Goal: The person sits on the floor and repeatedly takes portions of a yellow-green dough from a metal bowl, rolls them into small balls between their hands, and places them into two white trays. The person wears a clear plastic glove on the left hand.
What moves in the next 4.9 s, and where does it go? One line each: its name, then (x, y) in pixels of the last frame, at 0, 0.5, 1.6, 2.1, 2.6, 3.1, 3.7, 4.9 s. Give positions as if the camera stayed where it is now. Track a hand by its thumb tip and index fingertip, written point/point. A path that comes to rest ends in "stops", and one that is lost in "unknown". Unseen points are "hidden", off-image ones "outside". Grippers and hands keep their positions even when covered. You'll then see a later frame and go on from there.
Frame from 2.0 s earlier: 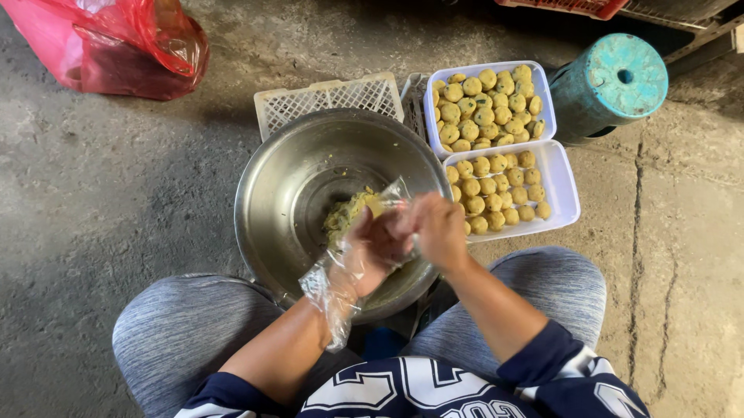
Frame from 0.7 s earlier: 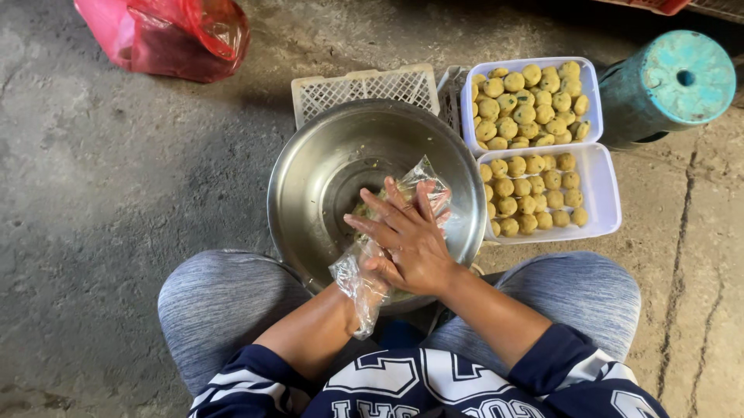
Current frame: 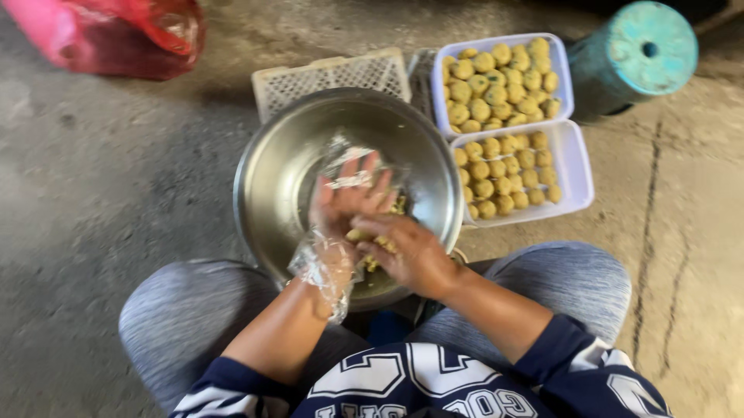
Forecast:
yellow-green dough ball: (372, 238) (511, 165) hidden hidden hidden hidden hidden hidden
yellow-green dough ball: hidden hidden (408, 188) (390, 199) (438, 178) (451, 185) (392, 205) hidden
left hand: (321, 175)/(360, 156) (320, 178)/(351, 160) (375, 195)/(372, 186) (381, 197)/(384, 191) (377, 197)/(383, 190) (388, 206)/(393, 197) (371, 202)/(366, 189) (341, 194)/(379, 166)
right hand: (362, 252)/(359, 223) (505, 162)/(521, 152) (407, 195)/(405, 189) (390, 218)/(380, 179) (442, 155)/(425, 160) (473, 136)/(449, 172) (384, 210)/(374, 194) (347, 268)/(334, 203)

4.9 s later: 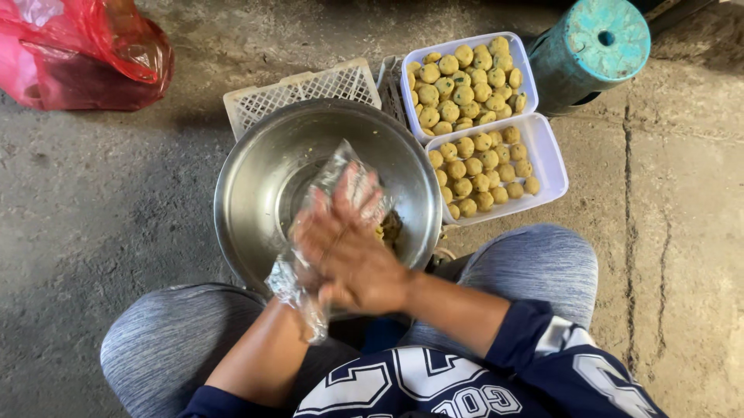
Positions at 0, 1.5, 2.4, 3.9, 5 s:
yellow-green dough ball: hidden (352, 238) (497, 167) hidden hidden
yellow-green dough ball: hidden hidden hidden (366, 216) (412, 190)
left hand: (308, 203)/(346, 172) (317, 188)/(362, 163) (299, 189)/(325, 166) (353, 198)/(356, 189) (356, 220)/(357, 196)
right hand: (317, 277)/(298, 213) (372, 209)/(336, 174) (488, 172)/(501, 162) (356, 216)/(354, 206) (397, 166)/(384, 169)

